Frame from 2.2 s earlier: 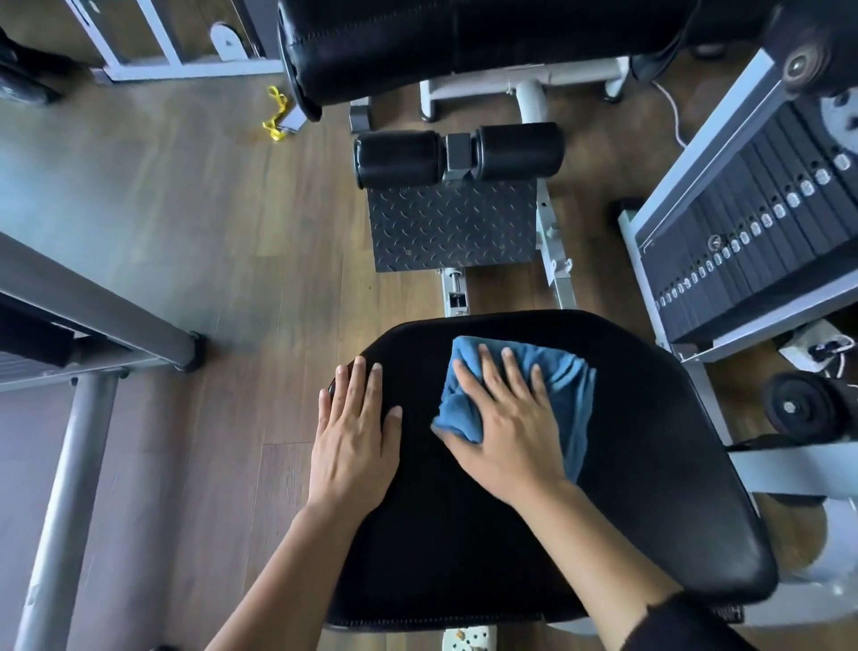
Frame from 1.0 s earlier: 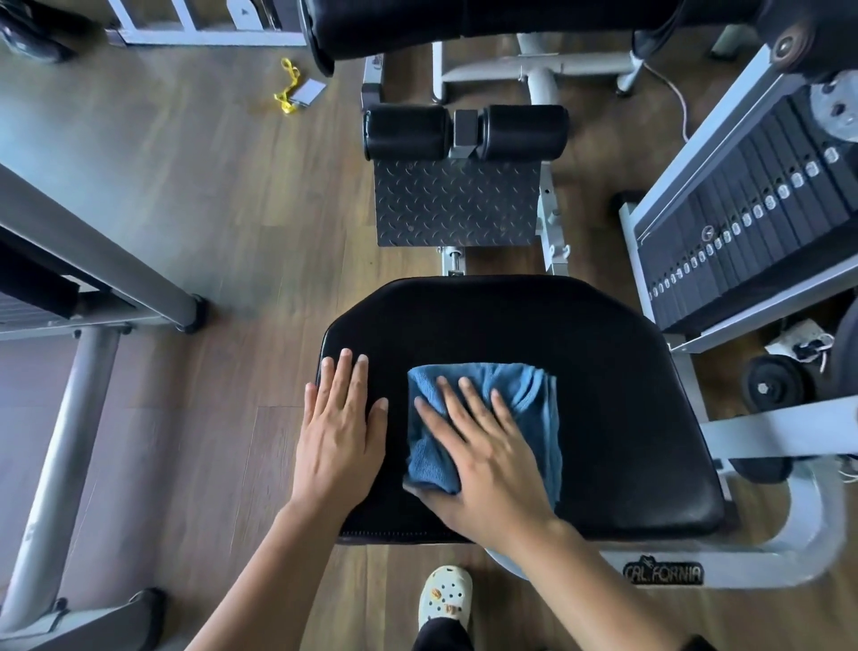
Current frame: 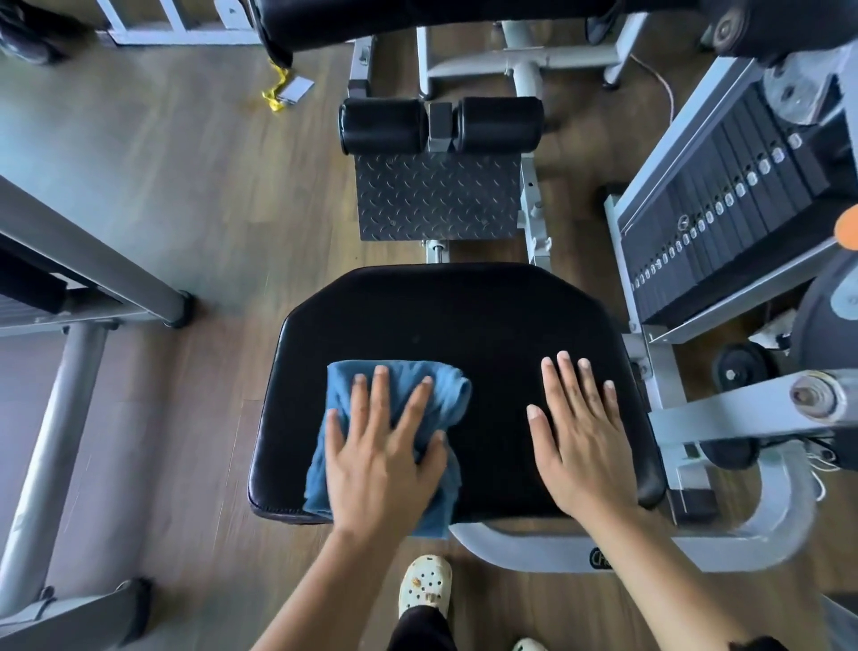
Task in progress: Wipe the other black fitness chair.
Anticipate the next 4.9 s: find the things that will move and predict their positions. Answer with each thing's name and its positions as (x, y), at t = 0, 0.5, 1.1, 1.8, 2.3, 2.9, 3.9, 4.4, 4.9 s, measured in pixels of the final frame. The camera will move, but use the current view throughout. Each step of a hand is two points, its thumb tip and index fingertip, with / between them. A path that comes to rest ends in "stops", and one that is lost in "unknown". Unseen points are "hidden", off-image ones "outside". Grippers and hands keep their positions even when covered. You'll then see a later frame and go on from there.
blue cleaning cloth: (386, 440) (330, 449) (359, 392) (351, 338) (423, 328) (463, 328) (469, 406) (456, 427) (360, 422)
left hand: (434, 435)/(417, 390) (371, 430)/(358, 392) (401, 376)/(393, 340) (390, 326)/(383, 293) (461, 323)/(464, 291) (494, 330)/(510, 304) (510, 406)/(516, 370) (496, 422)/(501, 384) (397, 410)/(401, 373)
right hand: (535, 405)/(550, 360) (532, 406)/(550, 362) (533, 407)/(551, 363) (534, 404)/(549, 362) (534, 405)/(549, 362) (585, 408)/(613, 372) (620, 456)/(641, 411) (598, 453)/(616, 401) (501, 418)/(516, 368)

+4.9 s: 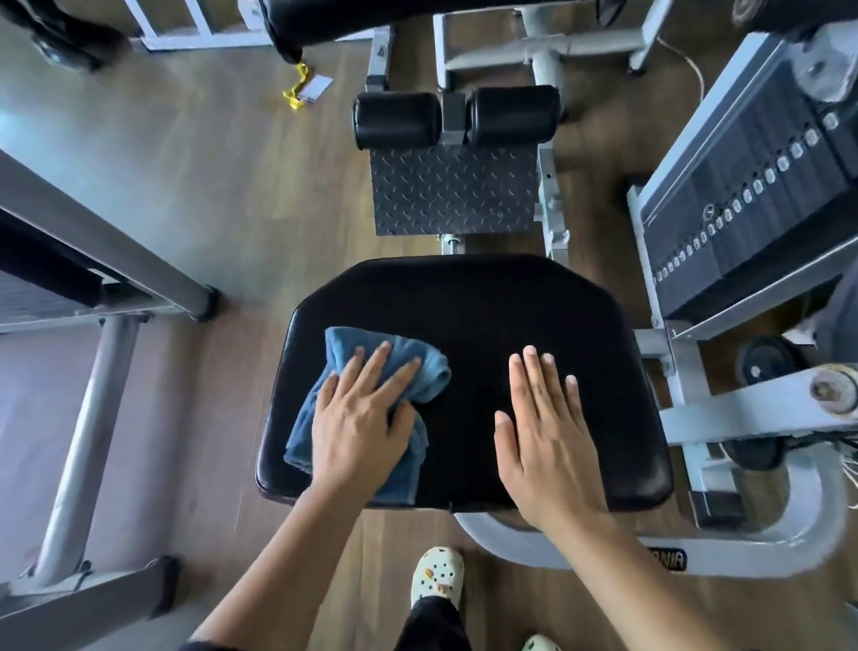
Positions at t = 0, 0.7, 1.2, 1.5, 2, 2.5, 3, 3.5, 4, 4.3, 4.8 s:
blue cleaning cloth: (365, 411) (366, 327) (474, 314) (483, 296) (538, 308) (512, 345) (456, 407) (500, 436) (323, 422) (352, 422) (346, 383)
left hand: (400, 400)/(406, 364) (403, 310)/(397, 282) (513, 309)/(521, 283) (519, 294)/(530, 275) (585, 309)/(595, 284) (548, 351)/(565, 326) (489, 413)/(507, 380) (539, 445)/(548, 405) (356, 398)/(348, 363) (392, 412)/(391, 374) (390, 369)/(386, 334)
right hand: (504, 410)/(521, 360) (539, 386)/(559, 344) (567, 389)/(589, 348) (606, 399)/(634, 362) (602, 398)/(631, 360) (604, 398)/(632, 359) (608, 403)/(634, 364) (613, 435)/(638, 388) (566, 426)/(593, 374) (515, 395)/(541, 349) (514, 385)/(539, 342)

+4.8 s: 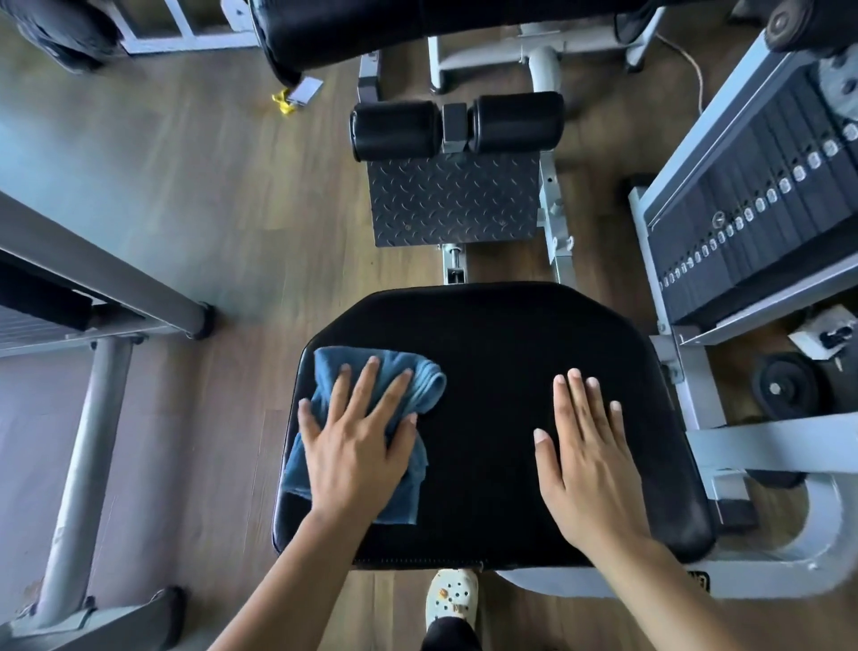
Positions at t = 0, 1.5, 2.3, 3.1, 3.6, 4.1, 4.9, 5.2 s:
blue cleaning cloth: (361, 432) (406, 348) (412, 398) (524, 373) (485, 396) (459, 478) (361, 372) (357, 370)
left hand: (406, 416)/(400, 376) (437, 331)/(432, 302) (448, 387)/(452, 353) (561, 380)/(579, 354) (519, 399)/(539, 373) (497, 478)/(508, 439) (398, 355)/(400, 323) (388, 351)/(387, 323)
right hand: (540, 431)/(562, 381) (582, 414)/(606, 368) (577, 431)/(601, 385) (622, 432)/(649, 391) (631, 431)/(657, 389) (619, 451)/(644, 402) (496, 443)/(513, 394) (537, 439)/(557, 389)

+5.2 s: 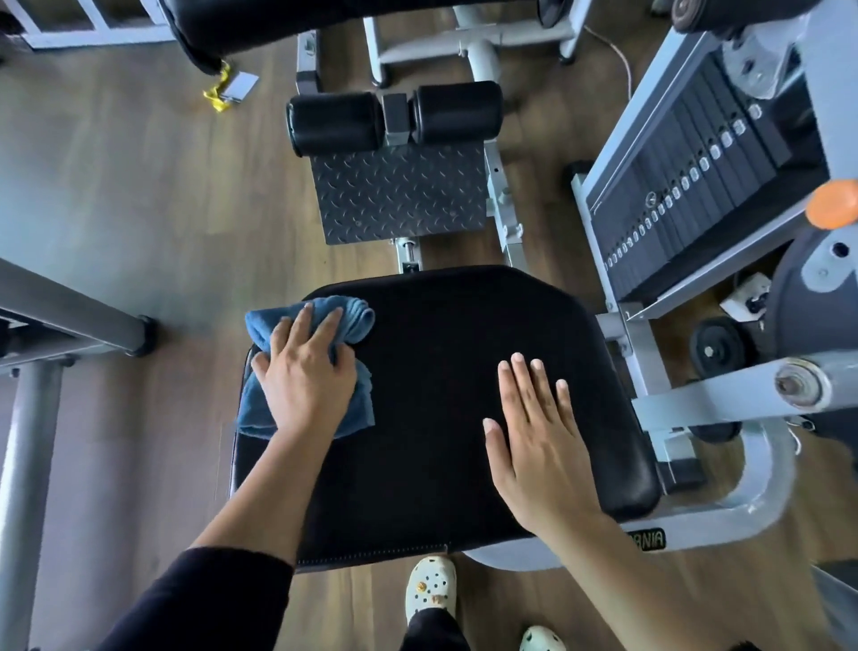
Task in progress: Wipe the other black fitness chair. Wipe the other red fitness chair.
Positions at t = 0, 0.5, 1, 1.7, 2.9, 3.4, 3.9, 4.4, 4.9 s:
blue cleaning cloth: (307, 366) (480, 400) (519, 412) (481, 429) hidden hidden hidden hidden hidden
left hand: (338, 344)/(336, 316) (521, 401)/(532, 367) (558, 418)/(581, 392) (513, 423)/(527, 391) unknown
right hand: (492, 417)/(509, 367) (581, 434)/(604, 389) (612, 458)/(640, 417) (612, 459)/(637, 416) unknown

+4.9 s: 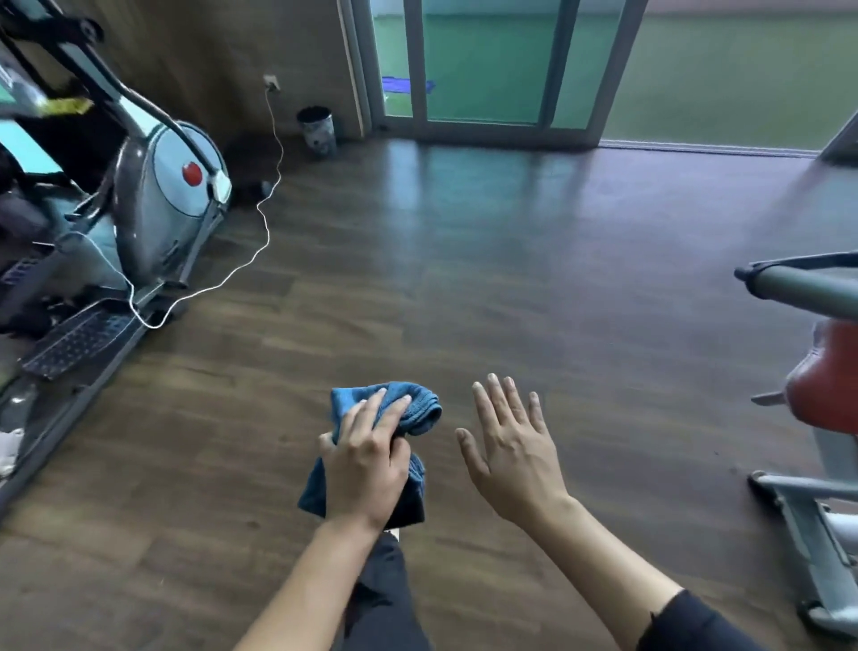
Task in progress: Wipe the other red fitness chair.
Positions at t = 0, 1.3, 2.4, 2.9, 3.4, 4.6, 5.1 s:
blue cleaning cloth: (370, 452) (706, 102) outside outside outside outside outside
left hand: (399, 440)/(409, 408) (724, 103)/(737, 106) outside outside outside outside outside
right hand: (462, 427)/(479, 387) (744, 131)/(771, 140) outside outside outside (857, 376)/(839, 394) outside/(856, 401)

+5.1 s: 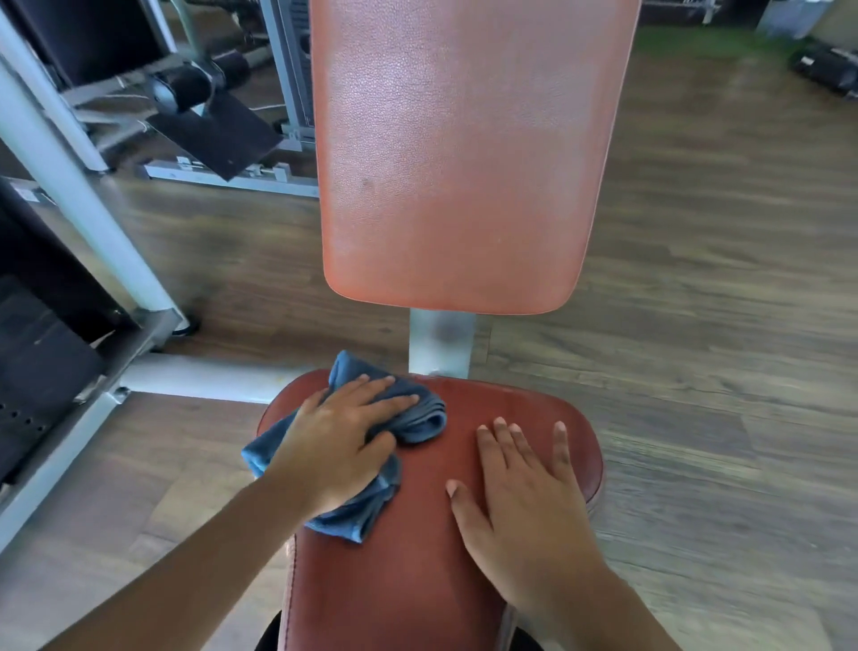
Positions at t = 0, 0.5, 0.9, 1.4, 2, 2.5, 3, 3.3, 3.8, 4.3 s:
blue cleaning cloth: (345, 444) (385, 419) (425, 416) (470, 433) (310, 420) (331, 416) (341, 441) (375, 430) (348, 431) (373, 408)
left hand: (387, 432)/(418, 390) (431, 403)/(451, 370) (473, 401)/(493, 368) (517, 428)/(546, 394) (344, 399)/(370, 373) (375, 400)/(396, 373) (373, 429)/(409, 395) (416, 419)/(448, 384) (382, 413)/(413, 384) (422, 390)/(442, 358)
right hand: (454, 476)/(485, 428) (519, 487)/(551, 469) (534, 473)/(554, 404) (541, 480)/(565, 407) (471, 436)/(476, 376) (462, 440)/(469, 382) (481, 433)/(486, 377) (489, 434)/(495, 378) (503, 434)/(508, 376) (506, 436)/(510, 378)

